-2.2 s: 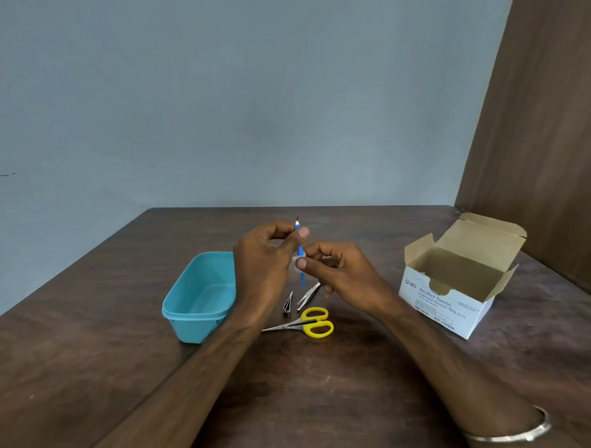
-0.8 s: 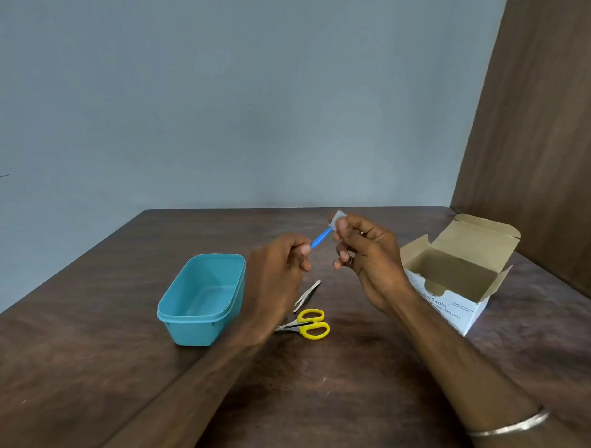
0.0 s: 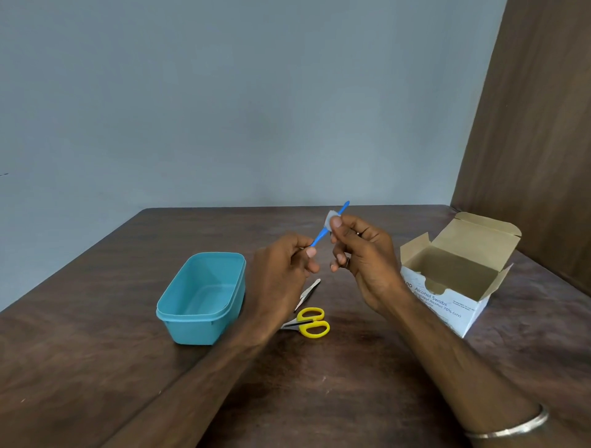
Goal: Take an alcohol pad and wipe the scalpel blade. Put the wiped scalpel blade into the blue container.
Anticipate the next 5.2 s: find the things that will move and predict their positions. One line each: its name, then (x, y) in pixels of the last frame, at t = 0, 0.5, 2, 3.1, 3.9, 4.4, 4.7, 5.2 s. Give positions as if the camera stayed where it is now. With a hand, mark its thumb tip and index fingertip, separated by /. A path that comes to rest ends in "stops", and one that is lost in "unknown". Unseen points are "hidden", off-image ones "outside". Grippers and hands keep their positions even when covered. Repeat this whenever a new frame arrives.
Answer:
blue-handled scalpel: (325, 231) (318, 227) (283, 229) (296, 244) (242, 229) (219, 272) (228, 287) (226, 297)
white alcohol pad: (331, 220) (313, 236) (316, 244) (342, 225) (320, 253) (324, 257) stops
left hand: (309, 246)/(319, 248) (302, 243)/(313, 245) (273, 212)/(253, 198) (299, 246)/(297, 230) (248, 228)/(242, 227) (224, 288)/(209, 281) (219, 287)/(215, 286) (226, 279)/(218, 270)
right hand: (332, 223)/(324, 222) (314, 237)/(307, 238) (313, 241)/(312, 247) (342, 225)/(342, 214) (318, 253)/(319, 249) (321, 256)/(325, 256) stops

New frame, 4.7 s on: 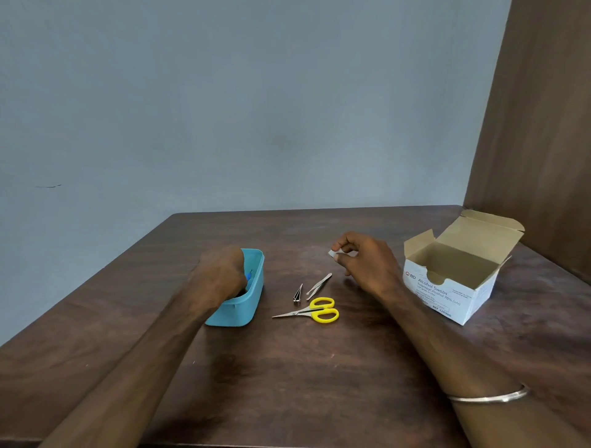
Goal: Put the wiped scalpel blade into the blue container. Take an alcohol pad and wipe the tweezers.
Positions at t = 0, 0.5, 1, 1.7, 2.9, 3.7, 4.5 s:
white alcohol pad: (335, 254) (334, 253) (334, 253) (323, 257) (335, 238) (332, 236) (324, 243)
metal tweezers: (319, 286) (319, 286) (319, 286) (330, 263) (309, 244) (318, 243) (319, 249)
left hand: (241, 278)/(238, 277) (247, 271)/(240, 263) (299, 268)/(300, 273) (316, 256)/(308, 269) (303, 233)/(314, 231) (315, 245)/(320, 238) (320, 247)/(321, 237)
right hand: (332, 252)/(335, 252) (330, 251)/(334, 252) (330, 252)/(334, 252) (336, 272)/(320, 253) (336, 239)/(336, 233) (334, 235)/(335, 229) (325, 245)/(328, 227)

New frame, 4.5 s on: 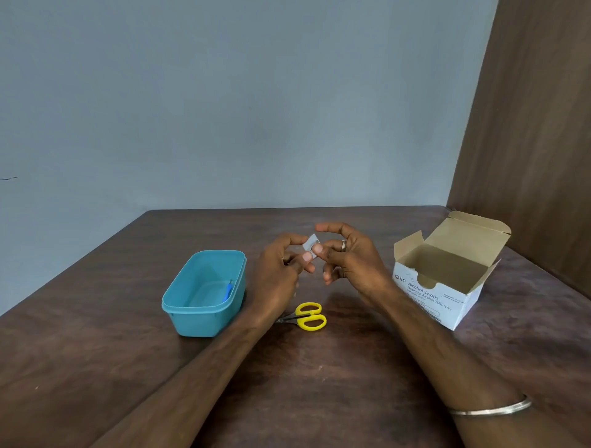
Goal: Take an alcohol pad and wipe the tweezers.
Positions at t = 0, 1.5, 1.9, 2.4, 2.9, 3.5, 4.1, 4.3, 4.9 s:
white alcohol pad: (311, 245) (327, 231) (318, 235) (317, 238) (314, 241) (328, 231) (337, 227) (329, 233) (313, 242)
metal tweezers: (306, 251) (312, 244) (308, 243) (314, 238) (316, 238) (316, 240) (317, 243) (316, 242) (316, 237)
left hand: (307, 249)/(308, 238) (305, 250)/(312, 251) (296, 248)/(303, 251) (296, 256)/(314, 241) (293, 254)/(297, 230) (297, 260)/(305, 244) (298, 261)/(307, 248) (298, 261)/(303, 242) (307, 247)/(312, 239)
right hand: (313, 247)/(316, 227) (323, 233)/(320, 239) (313, 239)/(312, 246) (313, 240)/(312, 247) (309, 244)/(310, 250) (322, 235)/(323, 240) (332, 227)/(330, 231) (322, 236)/(323, 241) (309, 242)/(308, 252)

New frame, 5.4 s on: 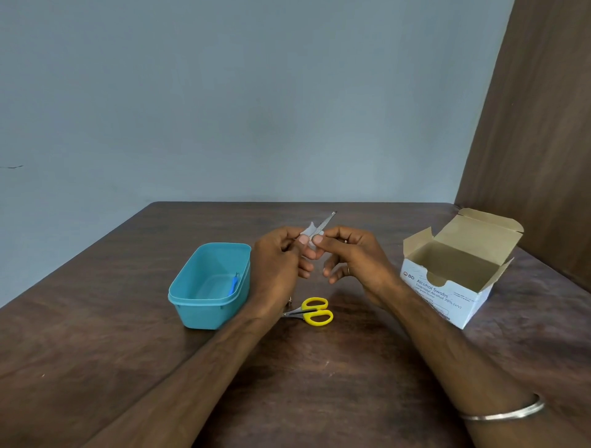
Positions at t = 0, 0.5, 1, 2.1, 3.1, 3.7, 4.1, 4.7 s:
white alcohol pad: (312, 234) (317, 233) (325, 233) (340, 229) (331, 234) (319, 237) (323, 236) (325, 238)
metal tweezers: (319, 230) (324, 226) (326, 223) (333, 232) (328, 229) (320, 224) (312, 222) (325, 231)
left hand: (302, 235)/(312, 235) (311, 243)/(301, 228) (314, 240)/(310, 228) (321, 249)/(326, 245) (317, 244)/(322, 242) (307, 242)/(316, 241) (301, 237)/(307, 231) (308, 246)/(322, 238)
right hand: (316, 238)/(312, 242) (320, 241)/(325, 203) (321, 240)/(330, 199) (338, 227)/(358, 200) (326, 235)/(339, 208) (319, 240)/(320, 225) (324, 239)/(324, 233) (323, 238)/(334, 236)

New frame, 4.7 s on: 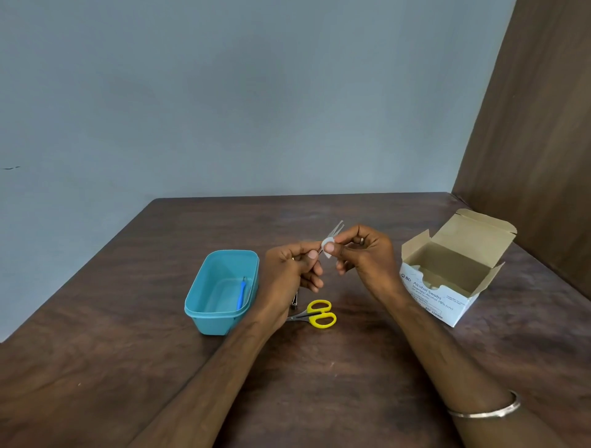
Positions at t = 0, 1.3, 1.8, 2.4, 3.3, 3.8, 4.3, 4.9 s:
white alcohol pad: (328, 246) (344, 241) (323, 273) (325, 255) (320, 272) (322, 256) (332, 243) (326, 237)
metal tweezers: (328, 239) (334, 247) (314, 259) (323, 266) (312, 259) (313, 239) (313, 241) (317, 249)
left hand: (312, 254)/(325, 246) (322, 247)/(335, 239) (308, 237)/(315, 237) (312, 246)/(315, 241) (299, 240)/(303, 236) (311, 242)/(319, 237) (310, 245)/(317, 239) (313, 253)/(324, 247)
right hand: (326, 246)/(336, 244) (343, 241)/(338, 238) (317, 275)/(316, 273) (321, 257)/(323, 256) (317, 277)/(313, 256) (320, 258)/(316, 249) (330, 241)/(329, 239) (328, 239)/(322, 239)

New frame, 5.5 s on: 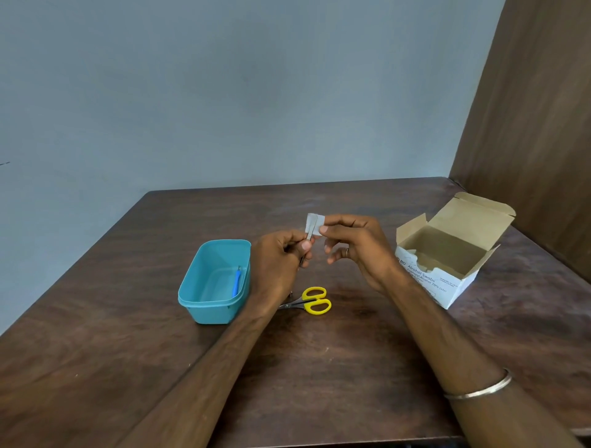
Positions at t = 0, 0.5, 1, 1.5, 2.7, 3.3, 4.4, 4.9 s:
white alcohol pad: (315, 224) (316, 229) (323, 224) (321, 238) (311, 252) (321, 231) (330, 217) (314, 234)
metal tweezers: (309, 236) (311, 241) (314, 239) (300, 236) (300, 244) (299, 232) (319, 237) (251, 225)
left hand: (305, 240)/(314, 239) (310, 242)/(316, 248) (310, 243)/(312, 246) (296, 230)/(291, 208) (301, 241)/(306, 222) (292, 229)/(294, 215) (321, 251)/(316, 242) (256, 239)/(252, 233)
right hand: (322, 232)/(316, 226) (315, 238)/(315, 235) (322, 229)/(321, 233) (320, 243)/(319, 244) (314, 258)/(309, 254) (321, 237)/(320, 236) (328, 223)/(327, 226) (315, 232)/(318, 231)

